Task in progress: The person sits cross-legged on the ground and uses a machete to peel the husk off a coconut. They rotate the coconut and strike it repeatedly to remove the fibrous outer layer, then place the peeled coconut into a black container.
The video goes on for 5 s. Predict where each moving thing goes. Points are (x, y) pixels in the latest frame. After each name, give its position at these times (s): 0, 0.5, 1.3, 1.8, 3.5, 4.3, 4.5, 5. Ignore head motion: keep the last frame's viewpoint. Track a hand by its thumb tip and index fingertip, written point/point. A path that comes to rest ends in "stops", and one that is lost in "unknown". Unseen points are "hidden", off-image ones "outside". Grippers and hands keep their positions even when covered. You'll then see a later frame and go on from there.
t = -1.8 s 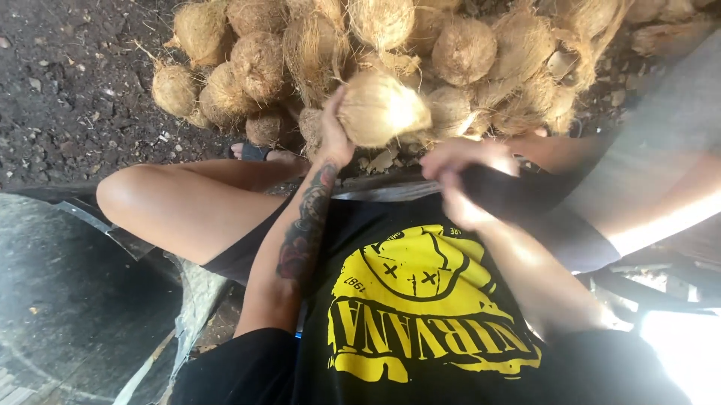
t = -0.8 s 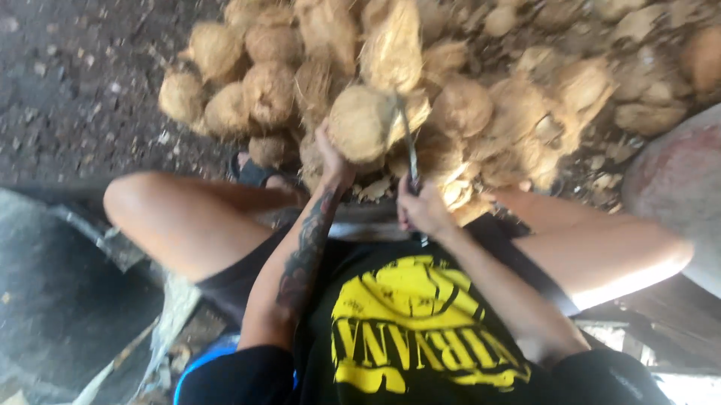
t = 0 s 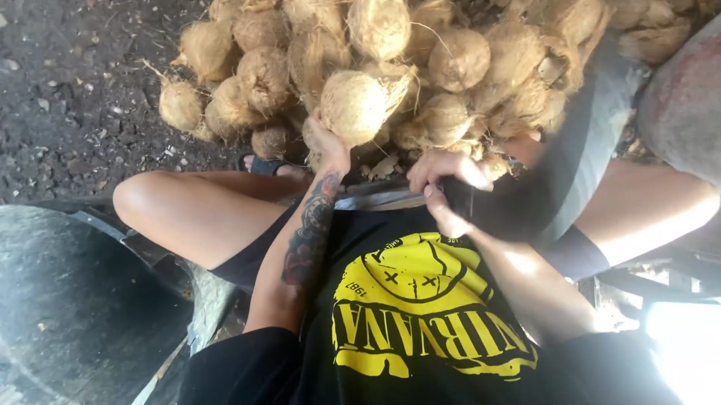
pale coconut: (354, 107) (341, 104) (352, 127) (371, 122) (392, 133) (415, 128) (393, 141) (328, 120)
curved machete: (569, 169) (532, 168) (425, 45) (420, 64) hidden (437, 62) stops
tuft of coconut husk: hidden hidden hidden hidden (447, 47) (513, 56) hidden hidden
left hand: (316, 103)/(327, 100) (304, 108)/(316, 98) (313, 106)/(355, 102) (336, 101)/(364, 99) (385, 157)/(397, 86) (405, 142)/(409, 95) (378, 140)/(388, 109) (290, 102)/(317, 98)
right hand: (422, 185)/(426, 184) (420, 182)/(423, 184) (427, 92)/(447, 65) (414, 127)/(415, 89) (415, 80)/(406, 82) (533, 48)/(526, 42) (605, 29)/(593, 24) (465, 77)/(468, 71)

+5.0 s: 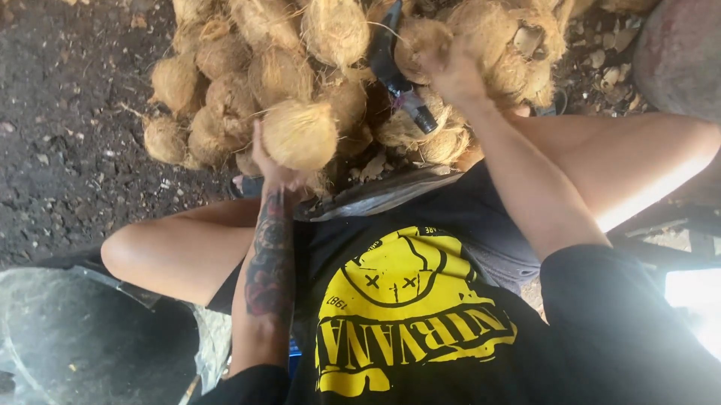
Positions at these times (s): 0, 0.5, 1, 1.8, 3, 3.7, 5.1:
pale coconut: (300, 135) (329, 142) (340, 141) (327, 131) (334, 127) (329, 136) (325, 132)
curved machete: (390, 70) (379, 75) (383, 148) (347, 173) (341, 141) (443, 165) (383, 165)
left hand: (255, 126)/(286, 114) (289, 124)/(322, 110) (302, 121)/(329, 112) (293, 118)/(316, 108) (285, 115)/(315, 107) (284, 115)/(320, 103) (284, 125)/(310, 109)
right hand: (435, 66)/(437, 59) (410, 110)/(406, 65) (387, 187)/(390, 182) (402, 210)/(396, 210) (387, 141)/(370, 186) (430, 206)/(415, 207) (401, 182)/(407, 215)

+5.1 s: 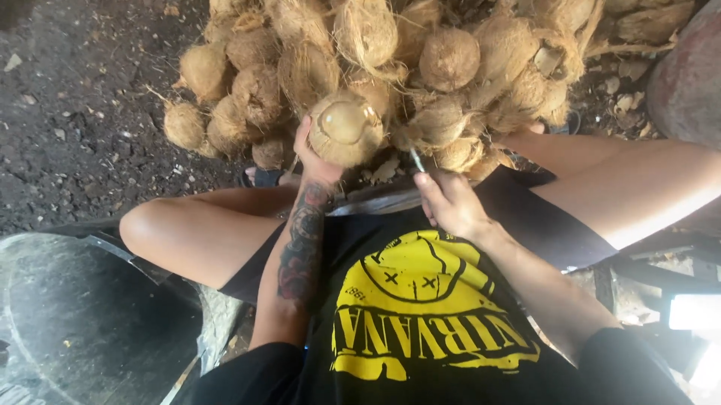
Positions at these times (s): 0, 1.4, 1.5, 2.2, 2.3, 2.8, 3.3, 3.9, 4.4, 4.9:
curved machete: (412, 152) (403, 149) (410, 149) (417, 158) (463, 156) (392, 161) (506, 212) (497, 158) (470, 152) (474, 143)
left hand: (306, 117)/(331, 105) (331, 113)/(337, 96) (330, 120)/(339, 107) (328, 121)/(327, 89) (329, 122)/(324, 92) (337, 119)/(336, 98) (353, 112)/(336, 100) (329, 120)/(334, 107) (337, 121)/(329, 93) (342, 115)/(326, 87)
right hand: (420, 178)/(422, 212) (415, 182)/(427, 217) (421, 189)/(426, 223) (435, 202)/(429, 241) (455, 242)/(435, 252) (404, 200)/(420, 207) (437, 213)/(433, 223) (417, 206)/(415, 214) (419, 188)/(408, 188) (453, 163)/(443, 158)

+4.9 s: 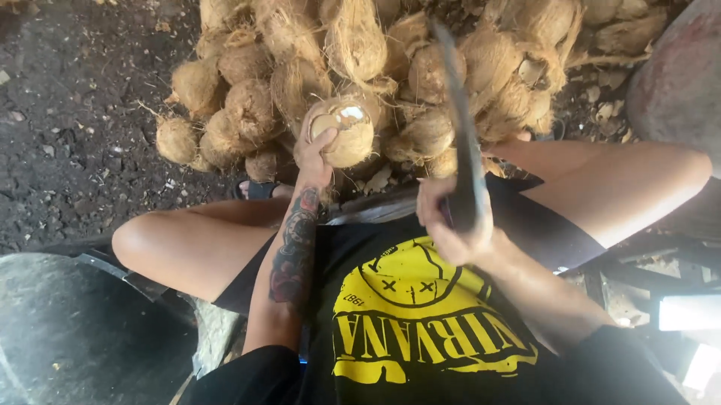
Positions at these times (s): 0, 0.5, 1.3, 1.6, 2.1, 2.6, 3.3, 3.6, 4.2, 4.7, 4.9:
curved machete: (466, 152) (444, 162) (393, 153) (466, 166) (429, 151) (395, 142) (424, 148) (397, 167) (398, 174) (409, 174) (384, 169)
left hand: (336, 126)/(319, 99) (327, 128)/(313, 98) (332, 130)/(319, 105) (333, 122)/(318, 96) (311, 122)/(320, 102) (307, 121)/(321, 108) (300, 117)/(325, 105) (298, 119)/(327, 108) (298, 119)/(330, 110) (298, 119)/(328, 111) (303, 116)/(329, 110)
right hand: (446, 171)/(437, 167) (415, 213)/(412, 205) (403, 203)/(403, 203) (429, 237)/(422, 242) (418, 208)/(416, 208) (401, 199)/(403, 199) (414, 177)/(418, 189) (408, 211)/(406, 202) (414, 202)/(411, 205) (411, 210)/(404, 203) (402, 202)/(403, 199)

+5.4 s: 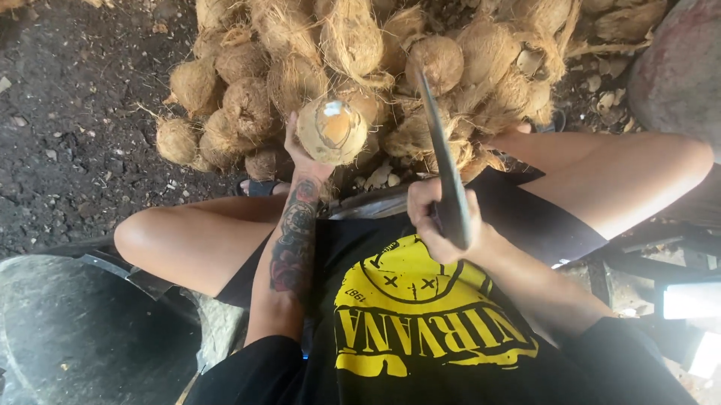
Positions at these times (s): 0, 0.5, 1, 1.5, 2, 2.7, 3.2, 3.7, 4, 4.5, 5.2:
pale coconut: (331, 130) (336, 132) (344, 127) (346, 133) (331, 125) (329, 129) (333, 143) (335, 137) (323, 124) (338, 122) (336, 126)
curved machete: (444, 169) (403, 122) (388, 145) (402, 161) (402, 120) (394, 125) (389, 147) (381, 149) (404, 125) (400, 130) (404, 119)
left hand: (292, 116)/(324, 102) (284, 112)/(322, 100) (317, 120)/(323, 101) (321, 124)/(330, 109) (302, 121)/(321, 106) (284, 113)/(316, 100) (286, 116)/(319, 107) (302, 115)/(328, 107) (286, 112)/(317, 100) (288, 110)/(319, 93) (289, 119)/(319, 102)
right hand: (413, 216)/(414, 214) (401, 177)/(399, 173) (413, 163)/(415, 202) (420, 210)/(414, 182) (434, 124)/(403, 171) (401, 149)/(404, 167) (393, 153)/(408, 196) (400, 170)/(401, 191) (430, 122)/(406, 173) (399, 156)/(407, 180) (404, 150)/(410, 181)

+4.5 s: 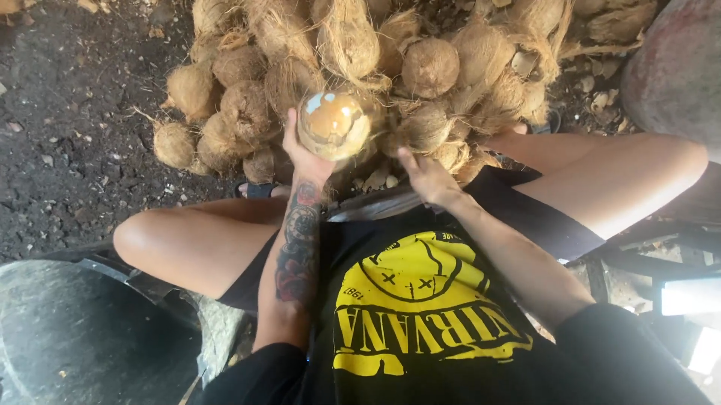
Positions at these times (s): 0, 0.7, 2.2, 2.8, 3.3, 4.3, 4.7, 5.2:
pale coconut: (332, 125) (330, 129) (319, 122) (328, 136) (325, 133) (328, 131) (325, 129) (335, 144)
curved machete: (394, 133) (397, 121) (412, 132) (386, 141) (390, 140) (371, 156) (445, 174) (407, 141)
left hand: (283, 114)/(313, 97) (283, 122)/(313, 105) (259, 120)/(306, 96) (292, 110)/(314, 105) (288, 110)/(316, 101) (295, 115)/(320, 110) (291, 112)/(317, 105) (307, 118)/(324, 117)
right hand: (394, 158)/(402, 182) (398, 151)/(405, 182) (419, 145)/(420, 187) (385, 154)/(396, 177) (396, 156)/(409, 181) (381, 198)/(386, 175) (439, 243)/(410, 202) (409, 170)/(411, 199)

